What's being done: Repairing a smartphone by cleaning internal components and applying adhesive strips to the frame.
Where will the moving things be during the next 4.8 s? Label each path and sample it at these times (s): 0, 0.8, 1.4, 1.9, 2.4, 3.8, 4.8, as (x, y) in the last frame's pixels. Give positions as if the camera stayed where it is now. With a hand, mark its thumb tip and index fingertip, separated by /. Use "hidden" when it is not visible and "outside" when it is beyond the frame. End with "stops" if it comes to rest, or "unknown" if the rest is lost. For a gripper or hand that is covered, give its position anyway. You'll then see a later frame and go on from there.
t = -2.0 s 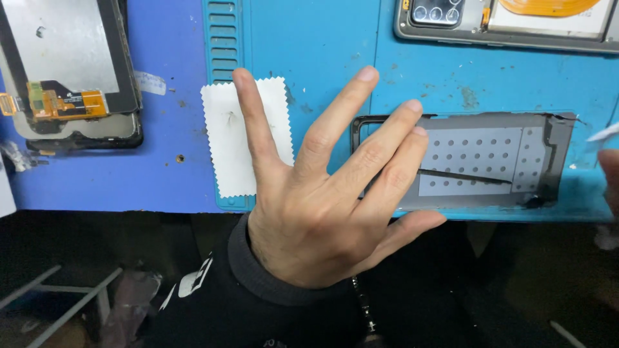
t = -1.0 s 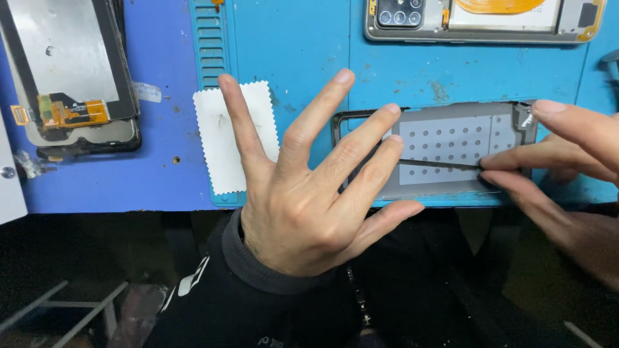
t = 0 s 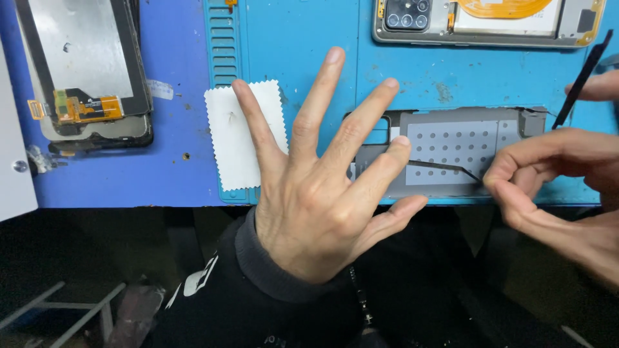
black adhesive strip with angled end: (582, 79) (592, 113) (525, 136) (483, 150) (446, 136) hidden (444, 144)
left hand: (421, 204)/(395, 156) (405, 210)/(385, 163) (408, 207)/(390, 159) stops
right hand: (501, 193)/(498, 170) (511, 201)/(509, 193) (500, 188)/(506, 150) (518, 166)/(518, 159) (458, 143)/(474, 134) unknown

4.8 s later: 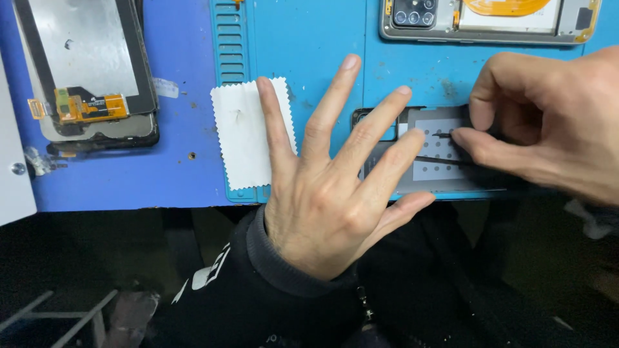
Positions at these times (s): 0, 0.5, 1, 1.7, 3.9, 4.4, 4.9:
straight black adhesive strip: (451, 162) (451, 162) (451, 162) (451, 162) hidden hidden (559, 154)
black adhesive strip with angled end: (445, 135) (458, 134) (475, 132) (477, 144) stops
left hand: (419, 199)/(413, 138) (424, 221)/(431, 144) (429, 215)/(446, 141) (426, 203)/(417, 102) (428, 227)/(425, 120) (467, 215)/(478, 163) (503, 234)/(526, 140)
right hand: (453, 135)/(490, 119) (453, 137)/(487, 130) (538, 162)/(541, 155) (519, 204)/(499, 163) unknown

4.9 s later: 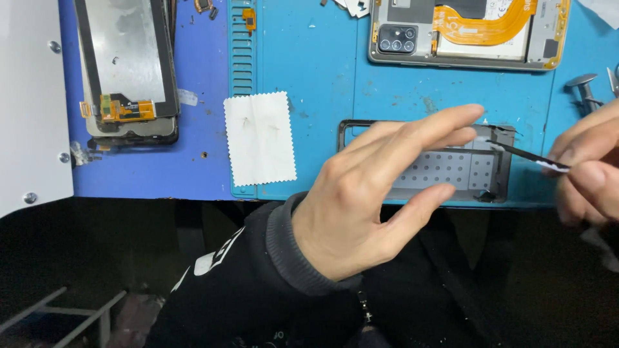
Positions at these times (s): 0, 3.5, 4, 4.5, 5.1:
straight black adhesive strip: (530, 157) (523, 180) (443, 214) (483, 180) (536, 135)
left hand: (453, 200)/(459, 117) (393, 178)/(412, 140) (461, 226)/(450, 215) (452, 212)/(460, 198) (397, 179)/(415, 127)
right hand: (599, 153)/(585, 150) (564, 204)/(571, 213) unknown

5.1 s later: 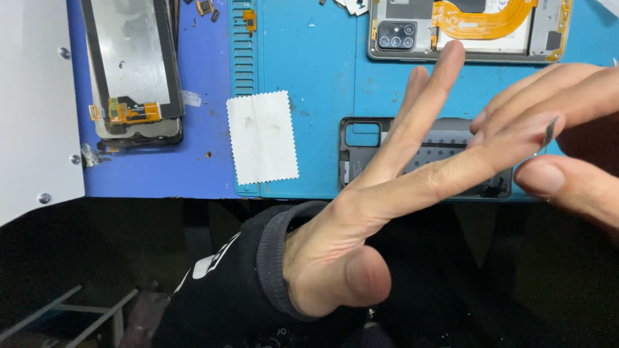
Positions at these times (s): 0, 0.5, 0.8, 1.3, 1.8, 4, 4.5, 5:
straight black adhesive strip: (547, 137) (526, 132) (472, 164) (446, 151) (454, 145) hidden (406, 126) (437, 136)
left hand: (405, 182)/(421, 129) (382, 188)/(391, 99) (358, 209)/(358, 104) (396, 190)/(388, 154) (392, 185)/(379, 143) (385, 178)/(375, 148) (388, 184)/(381, 139) (386, 184)/(381, 142)
right hand: (524, 168)/(520, 123) (532, 159)/(524, 149) (509, 175)/(513, 161) (466, 156)/(475, 153) (483, 148)/(485, 141) unknown

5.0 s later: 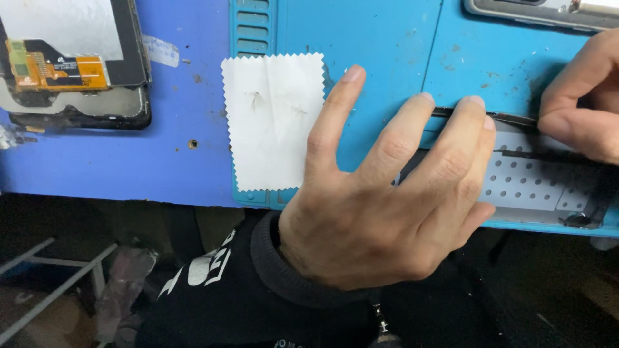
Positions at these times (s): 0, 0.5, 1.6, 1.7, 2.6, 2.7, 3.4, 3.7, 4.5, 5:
straight black adhesive strip: (516, 121) (513, 122) (513, 121) (514, 122) (523, 128) (516, 125) (517, 127) (497, 120) (531, 132) (545, 111)
left hand: (451, 197)/(461, 138) (444, 182)/(446, 153) (440, 178)/(461, 141) (440, 176)/(455, 141) (447, 176)/(492, 132) (446, 177)/(489, 134) (446, 170)/(482, 133) (453, 174)/(499, 121) (454, 211)/(484, 119) (479, 220)/(485, 109)
right hand: (572, 120)/(585, 115) (546, 124)/(566, 122) (546, 130)/(566, 125) (545, 131)/(565, 125) (543, 136)/(553, 127) (542, 134)/(556, 128) (540, 137)/(555, 129) (538, 138)/(553, 130) (549, 152)/(558, 131) unknown

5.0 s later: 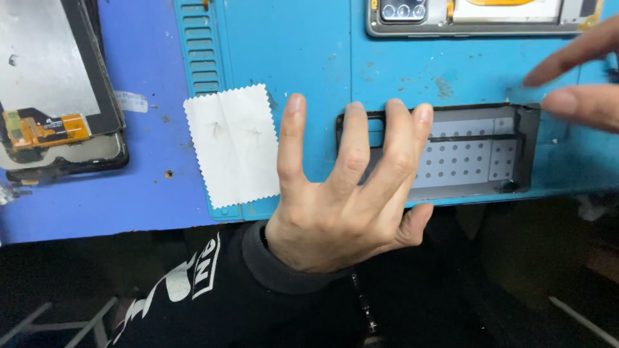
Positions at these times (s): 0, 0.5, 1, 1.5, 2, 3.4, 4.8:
straight black adhesive strip: (469, 106) (469, 106) (469, 106) (467, 95) (454, 99) (459, 96) (489, 93)
left hand: (421, 202)/(409, 107) (429, 187)/(424, 94) (451, 174)/(427, 94) (449, 171)/(425, 93) (443, 176)/(429, 93) (453, 182)/(432, 93) (549, 195)/(493, 91)

